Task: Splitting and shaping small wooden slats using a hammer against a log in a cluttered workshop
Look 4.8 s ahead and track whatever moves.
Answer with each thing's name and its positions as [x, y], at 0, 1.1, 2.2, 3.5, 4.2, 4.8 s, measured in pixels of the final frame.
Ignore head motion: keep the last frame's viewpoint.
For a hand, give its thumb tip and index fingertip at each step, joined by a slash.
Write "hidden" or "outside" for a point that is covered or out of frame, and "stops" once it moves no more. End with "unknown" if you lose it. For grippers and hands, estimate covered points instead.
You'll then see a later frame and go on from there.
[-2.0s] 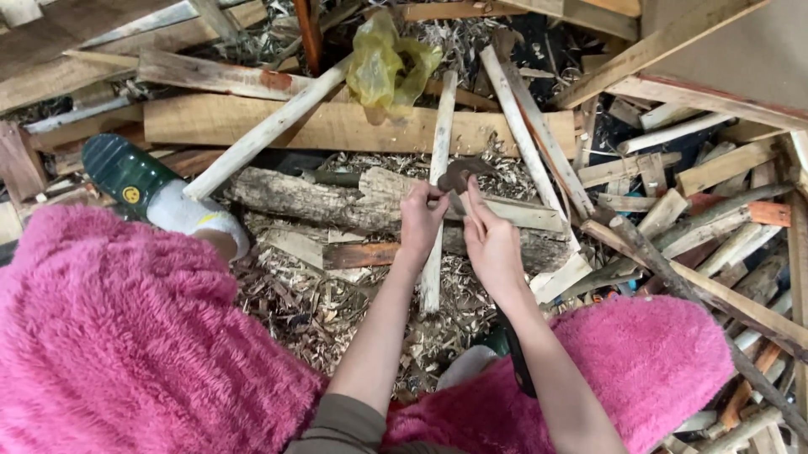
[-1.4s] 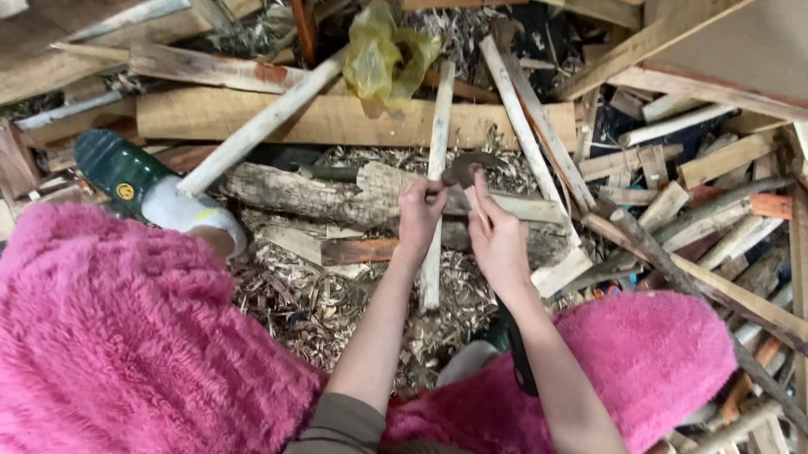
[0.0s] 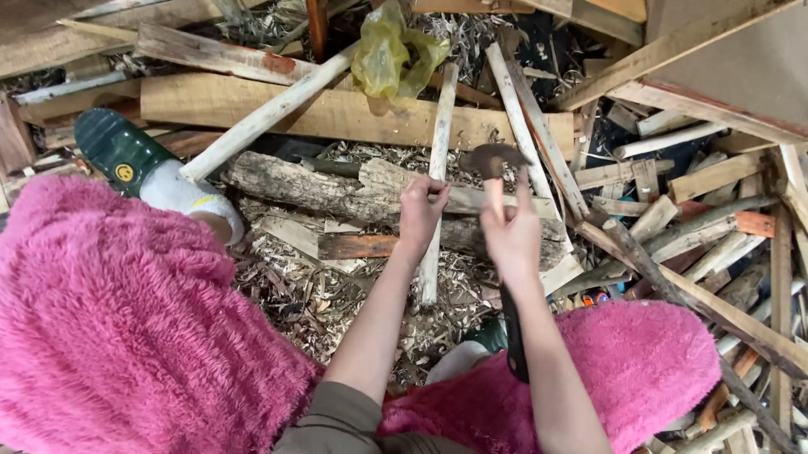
claw hammer with black and orange handle: [502, 259] [545, 239] [539, 258] [485, 267] [489, 258] [487, 261]
right hand: [490, 202]/[502, 183] [564, 194]/[559, 200] [554, 212]/[544, 223] [467, 219]/[471, 189] [472, 210]/[472, 183] [463, 214]/[464, 186]

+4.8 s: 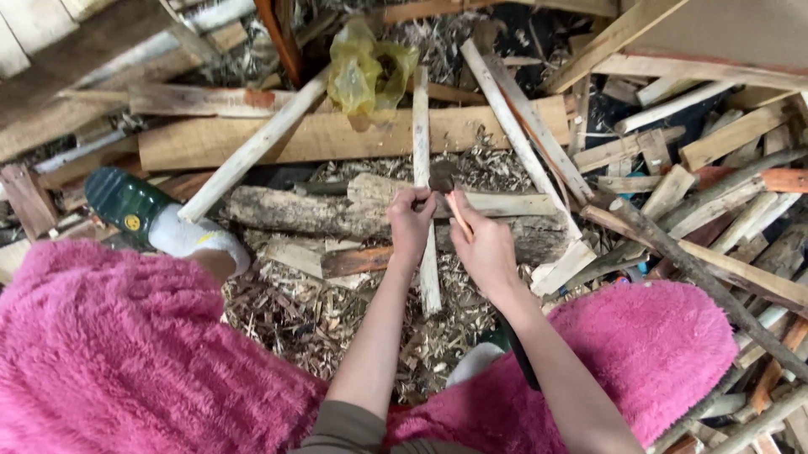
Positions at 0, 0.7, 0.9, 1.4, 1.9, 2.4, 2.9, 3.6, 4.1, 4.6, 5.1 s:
claw hammer with black and orange handle: [484, 269] [485, 269] [480, 271] [485, 271] [491, 272] [487, 266] [497, 264] [587, 295] [672, 296] [698, 303] [668, 314]
peeled white round stick: [423, 187] [423, 187] [423, 187] [423, 187] [423, 187] [419, 187] [419, 187] [355, 138] [336, 154] stops
short flat wooden slat: [492, 204] [492, 204] [492, 204] [492, 204] [492, 204] [492, 204] [492, 204] [492, 204] [492, 204] [492, 204] [558, 64]
left hand: [435, 196]/[428, 195] [434, 193]/[428, 194] [432, 194]/[427, 194] [431, 193]/[425, 192] [402, 207]/[391, 203] [415, 223]/[438, 243] [421, 209]/[431, 228] [354, 204]/[339, 201] [523, 182]/[518, 181] [496, 170]/[488, 164] [538, 14]/outside
right hand: [452, 226]/[449, 197] [457, 222]/[455, 189] [449, 224]/[447, 198] [464, 223]/[470, 183] [478, 213]/[488, 184] [465, 209]/[473, 175] [477, 207]/[486, 179] [586, 225]/[610, 196] [675, 252]/[703, 217] [705, 262]/[728, 233] [671, 262]/[689, 231]

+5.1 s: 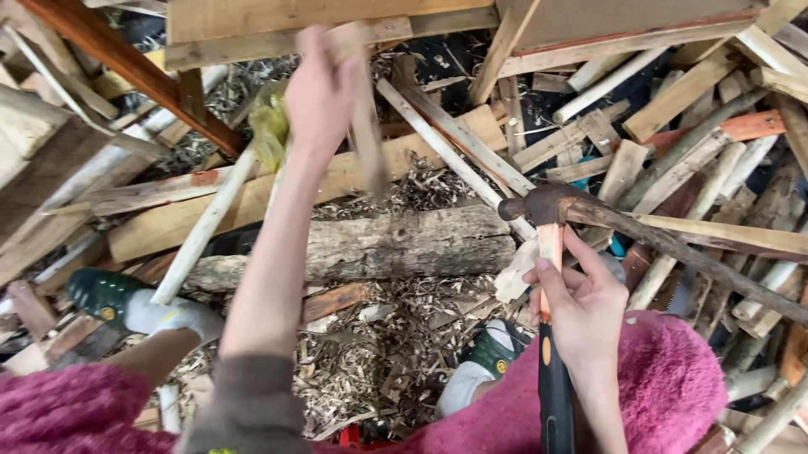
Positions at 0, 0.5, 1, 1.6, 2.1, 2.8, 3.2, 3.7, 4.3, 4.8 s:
claw hammer with black and orange handle: [552, 322] [499, 345] [454, 353] [455, 330] [460, 332] [448, 330] [435, 327] [431, 316] [434, 310] [429, 317]
short flat wooden slat: [361, 107] [356, 235] [337, 241] [344, 254] [358, 250] [346, 259] stops
left hand: [356, 57]/[337, 48] [304, 241]/[290, 242] [304, 240]/[299, 239] [328, 289]/[312, 271] [337, 291]/[338, 258] [323, 289]/[346, 253] stops
right hand: [542, 267]/[560, 227] [482, 279]/[506, 244] [443, 291]/[461, 263] [446, 282]/[470, 257] [458, 288]/[460, 277] [427, 297]/[439, 269] [410, 292]/[417, 261] [412, 281]/[417, 257] [418, 282]/[423, 253] [410, 282]/[406, 278]

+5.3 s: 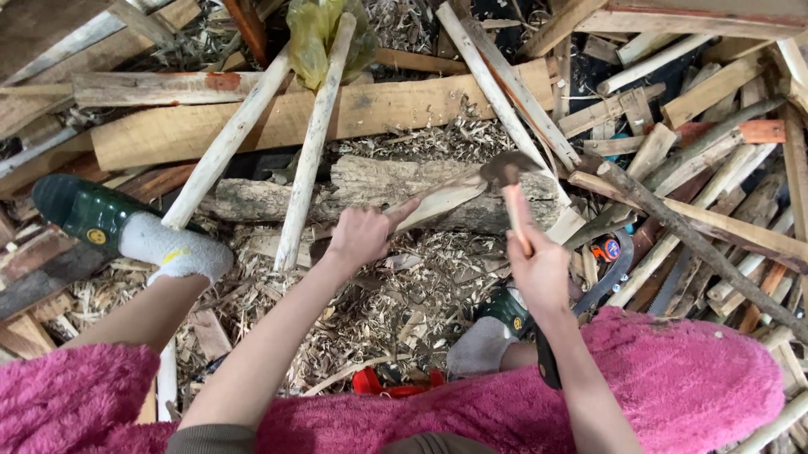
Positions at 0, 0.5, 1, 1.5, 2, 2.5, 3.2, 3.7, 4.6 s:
claw hammer with black and orange handle: [529, 266] [532, 260] [551, 246] [563, 227] [567, 228] [557, 232] [526, 272] [521, 261] [502, 273]
short flat wooden slat: [429, 207] [427, 205] [428, 202] [432, 200] [430, 201] [429, 203] [429, 205] [435, 201] [461, 145]
left hand: [383, 230]/[416, 196] [379, 227]/[415, 195] [386, 235]/[412, 196] [390, 237]/[416, 196] [388, 235]/[415, 197] [384, 235]/[412, 200] [386, 239]/[415, 198] [388, 240]/[417, 198] [429, 216]/[437, 175]
right hand: [508, 232]/[502, 221] [510, 228]/[509, 210] [534, 218]/[546, 182] [541, 207]/[537, 192] [545, 207]/[551, 159] [533, 205]/[536, 178] [509, 235]/[514, 205] [506, 231]/[516, 197] [500, 240]/[499, 240]

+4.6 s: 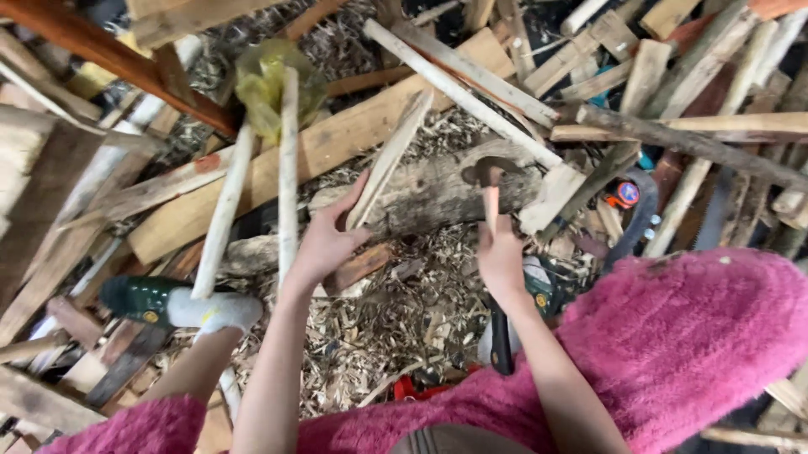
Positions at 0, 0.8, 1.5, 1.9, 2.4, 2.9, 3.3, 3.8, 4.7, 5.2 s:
claw hammer with black and orange handle: [495, 262] [493, 262] [496, 261] [483, 274] [492, 267] [485, 271] [498, 231] [495, 247] [506, 249] [498, 247]
short flat wooden slat: [389, 159] [439, 263] [390, 223] [386, 226] [388, 213] [383, 219] [388, 214] [388, 214] [394, 207] [393, 185]
left hand: [378, 237]/[378, 194] [363, 317]/[408, 262] [364, 260]/[376, 221] [359, 261]/[373, 219] [356, 253]/[372, 212] [350, 251]/[368, 211] [350, 246]/[370, 214] [348, 247]/[373, 212] [351, 248]/[373, 213] [357, 239]/[372, 195]
right hand: [482, 230]/[484, 229] [490, 216]/[491, 224] [479, 223]/[480, 227] [462, 237]/[461, 231] [475, 236]/[480, 242] [465, 241]/[465, 235] [485, 207]/[485, 198] [471, 216]/[471, 205] [494, 213]/[495, 211] [483, 213]/[485, 219]

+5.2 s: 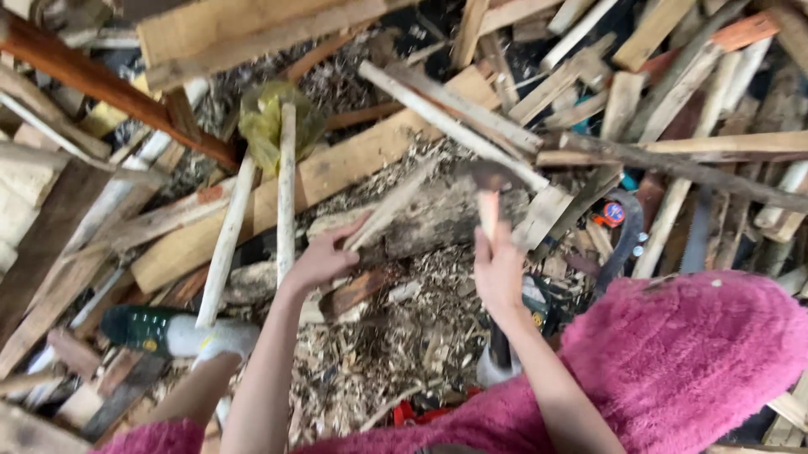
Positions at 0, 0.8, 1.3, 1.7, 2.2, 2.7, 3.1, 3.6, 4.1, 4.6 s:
claw hammer with black and orange handle: [494, 265] [466, 266] [462, 271] stops
peeled white round stick: [285, 208] [285, 208] [285, 208] [285, 208] [285, 208] [285, 208] [285, 208] [285, 208] [287, 196] [304, 198]
short flat wooden slat: [390, 207] [414, 281] [424, 259] [413, 254] [422, 252] [417, 253] [421, 253] [441, 217] [458, 232] [437, 238]
left hand: [356, 259]/[370, 217] [350, 341]/[388, 295] [369, 320]/[397, 264] [363, 310]/[386, 261] [376, 312]/[398, 258] [365, 309]/[397, 255] [369, 314]/[404, 257] [437, 301]/[413, 235] [296, 268]/[273, 280] [329, 327]/[331, 314]
right hand: [477, 231]/[480, 237] [462, 253]/[472, 228] [494, 237]/[469, 247] [484, 241]/[472, 242] [469, 236]/[498, 183] [481, 234]/[483, 197] [482, 229]/[485, 198] [439, 224]/[440, 214] [445, 231]/[459, 213] [422, 266]/[430, 224]

